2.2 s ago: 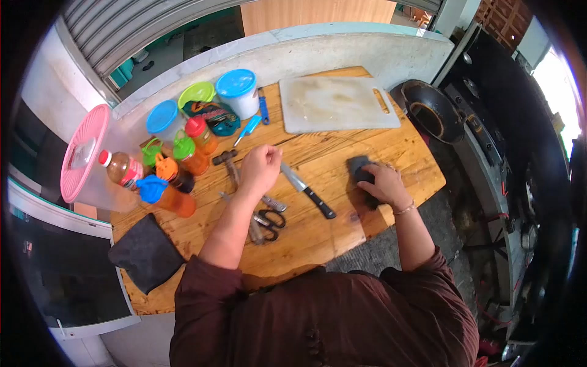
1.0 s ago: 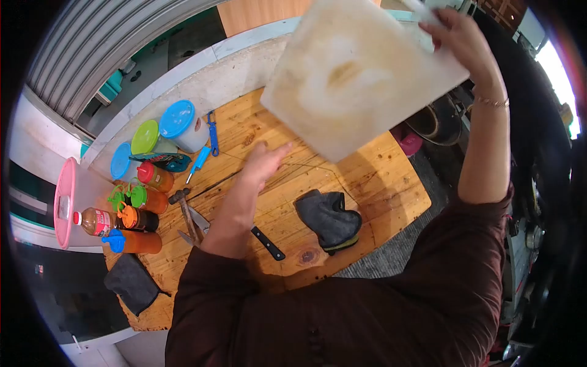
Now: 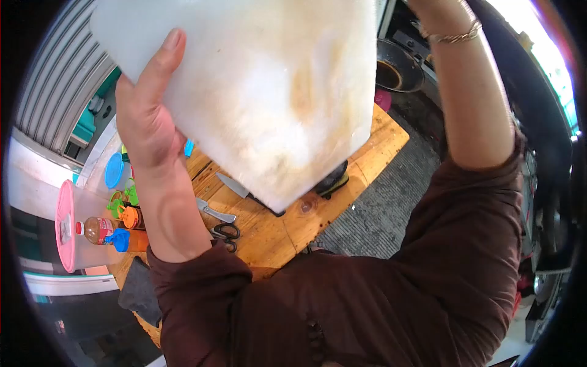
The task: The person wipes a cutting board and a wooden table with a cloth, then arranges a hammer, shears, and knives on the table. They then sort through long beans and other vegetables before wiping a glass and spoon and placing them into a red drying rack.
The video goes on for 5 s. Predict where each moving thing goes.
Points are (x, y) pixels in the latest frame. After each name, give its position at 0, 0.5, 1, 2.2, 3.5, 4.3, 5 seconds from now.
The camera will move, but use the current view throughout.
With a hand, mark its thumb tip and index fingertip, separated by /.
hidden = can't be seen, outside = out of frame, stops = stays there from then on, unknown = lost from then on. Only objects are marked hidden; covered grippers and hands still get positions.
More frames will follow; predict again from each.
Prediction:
white plastic cutting board with yellow stains: (257, 78) (146, 165) (274, 168) (511, 186) (543, 231) (543, 297) hidden
grey and yellow cloth: (332, 181) (309, 156) (259, 164) (483, 201) (473, 283) (507, 315) (511, 348)
left hand: (172, 34)/(176, 20) (71, 202)/(69, 178) (169, 193)/(169, 149) (507, 155)/(502, 144) (544, 205)/(544, 204) (545, 288)/(545, 288) unknown
right hand: outside (310, 174)/(315, 157) (286, 239)/(275, 220) (491, 221)/(498, 209) (492, 281)/(493, 279) (525, 309)/(523, 309) unknown

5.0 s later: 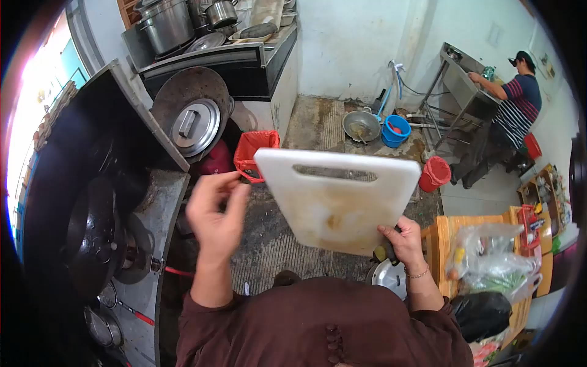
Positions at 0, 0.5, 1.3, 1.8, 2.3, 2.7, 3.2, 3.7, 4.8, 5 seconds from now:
white plastic cutting board with yellow stains: (338, 204) (378, 96) (341, 25) outside outside (273, 1) (272, 2) outside outside (311, 1)
grey and yellow cloth: (386, 250) (391, 137) (359, 50) (324, 18) (298, 11) (284, 12) (284, 11) (290, 9) (325, 16) (318, 16)
left hand: (244, 188)/(236, 176) (277, 38)/(288, 9) (298, 33)/(297, 29) (277, 41)/(276, 40) (272, 25)/(269, 21) (272, 24)/(269, 21) (242, 39)/(240, 38) (238, 46)/(235, 48) (280, 17)/(265, 13) (279, 16)/(265, 14)
right hand: (380, 227)/(380, 218) (396, 119)/(396, 121) (358, 36)/(358, 38) (325, 4)/(326, 9) outside/(302, 4) (281, 0)/(285, 5) outside/(283, 3) outside/(290, 1) (328, 7)/(328, 8) (320, 7)/(320, 8)

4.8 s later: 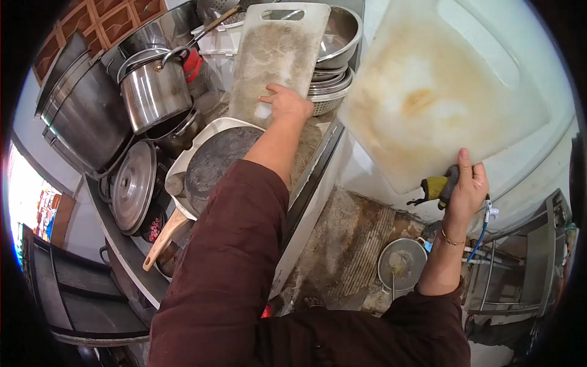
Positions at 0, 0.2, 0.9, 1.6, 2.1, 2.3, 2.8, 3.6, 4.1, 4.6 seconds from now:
white plastic cutting board with yellow stains: (436, 92) (414, 91) (304, 54) (309, 43) hidden hidden hidden hidden hidden hidden
grey and yellow cloth: (439, 187) (416, 181) (316, 120) (319, 123) (311, 138) (318, 137) (300, 237) outside outside hidden
worn greyish cutting board: (277, 62) (274, 59) (238, 60) (265, 62) (262, 64) (260, 64) (256, 69) (256, 69) hidden hidden
left hand: (304, 103)/(263, 86) (300, 105)/(261, 92) (290, 108)/(251, 102) (306, 103)/(261, 89) (294, 116)/(264, 102) (297, 123)/(274, 105) (178, 301)/(169, 279) outside outside unknown
right hand: (461, 153)/(457, 149) (438, 143)/(434, 138) (311, 75)/(320, 87) (304, 88)/(310, 84) (292, 106)/(299, 95) (300, 106)/(311, 95) (311, 226)/(290, 185) outside outside unknown

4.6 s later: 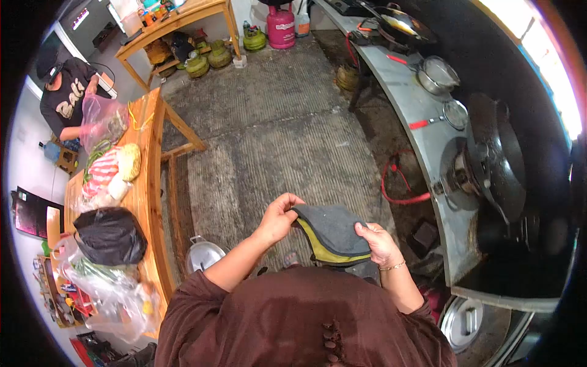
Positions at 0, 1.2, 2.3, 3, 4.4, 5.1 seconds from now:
grey and yellow cloth: (334, 235) (269, 30) outside (203, 2) (192, 3) outside
dark blue peeler: hidden hidden (182, 2) (182, 2) (184, 0) (169, 1)
left hand: (301, 211)/(303, 205) (211, 31)/(213, 34) (169, 13)/(169, 14) (175, 4)/(174, 5) (183, 4)/(183, 4) (171, 3)/(171, 5)
right hand: (357, 225)/(346, 231) (264, 21)/(267, 24) outside (201, 3)/(198, 3) (190, 2)/(187, 4) (187, 3)/(186, 3)

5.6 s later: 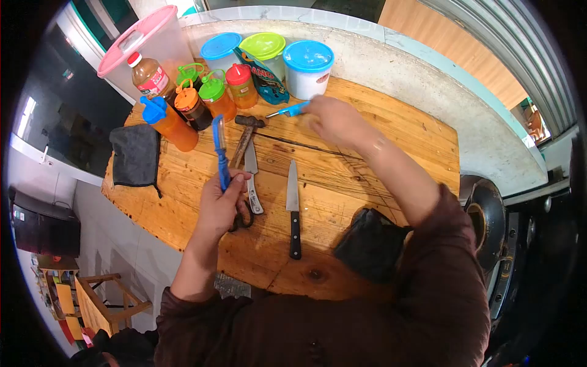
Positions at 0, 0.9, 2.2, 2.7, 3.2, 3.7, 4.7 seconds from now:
grey and yellow cloth: (371, 244) (371, 244) (371, 244) (371, 244) (371, 244) (371, 244) (378, 166)
dark blue peeler: (221, 154) (277, 177) (292, 118) stops
light blue handled small tool: (291, 110) (287, 170) (297, 107) stops
wooden-handled hammer: (240, 151) (240, 151) (183, 186) (153, 195) (133, 184) (202, 195) (183, 255)
black-handled knife: (294, 211) (294, 211) (297, 163) (259, 161) (214, 201) (240, 166) (185, 237)
all-steel knife: (251, 176) (251, 176) (251, 176) (242, 166) (203, 198) (226, 174) (194, 262)
black-handled shears: (240, 213) (240, 213) (240, 213) (240, 213) (218, 188) (225, 204) (202, 254)
left hand: (240, 174)/(248, 174) (250, 143)/(296, 171) (189, 171)/(187, 172) (153, 185)/(151, 183) (130, 188)/(127, 179) (214, 174)/(219, 167) (175, 210)/(182, 205)
right hand: (309, 124)/(307, 111) (269, 186)/(273, 168) (317, 175)/(313, 162) (264, 174)/(274, 168) (219, 212)/(236, 202) (226, 189)/(241, 192) (379, 157)/(394, 147)

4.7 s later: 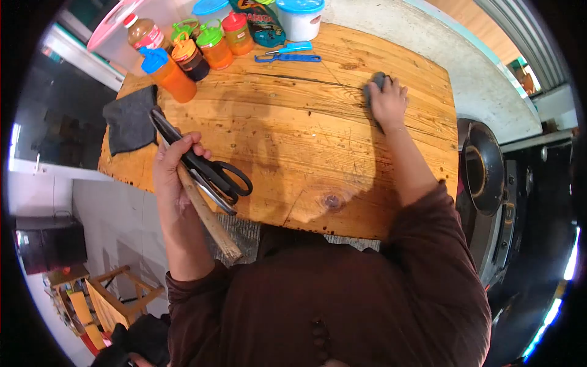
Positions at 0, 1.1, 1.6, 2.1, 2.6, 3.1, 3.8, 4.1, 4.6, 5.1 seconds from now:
grey and yellow cloth: (377, 94) (207, 235) (183, 124) (214, 112) (426, 229) (302, 149) (377, 51) (429, 64) (411, 219) (420, 167)
wooden-handled hammer: (193, 193) (130, 241) (108, 215) (120, 188) (159, 172) (230, 169) (263, 177) (258, 176) (267, 156) (287, 155)
black-handled knife: (194, 167) (123, 217) (102, 193) (106, 159) (158, 149) (239, 141) (269, 148) (262, 145) (277, 126) (275, 124)
all-steel knife: (206, 188) (136, 233) (110, 211) (111, 181) (161, 173) (252, 171) (286, 166) (280, 164) (292, 150) hidden
black-handled shears: (216, 172) (135, 225) (107, 203) (107, 175) (165, 166) (280, 165) (321, 148) (312, 144) (322, 129) (283, 144)
left hand: (184, 136)/(190, 132) (113, 197)/(111, 193) (102, 175)/(98, 166) (116, 146)/(112, 136) (165, 126)/(162, 118) (235, 112)/(233, 110) (256, 131)/(248, 130) (251, 132)/(246, 130) (272, 111)/(270, 111) (287, 114)/(287, 114)
right hand: (377, 86)/(390, 78) (219, 228)/(210, 233) (203, 131)/(198, 128) (225, 134)/(225, 131) (415, 237)/(421, 226) (286, 190)/(280, 171) (359, 61)/(358, 48) (416, 68)/(418, 60) (406, 245)/(400, 234) (397, 181)/(402, 163)

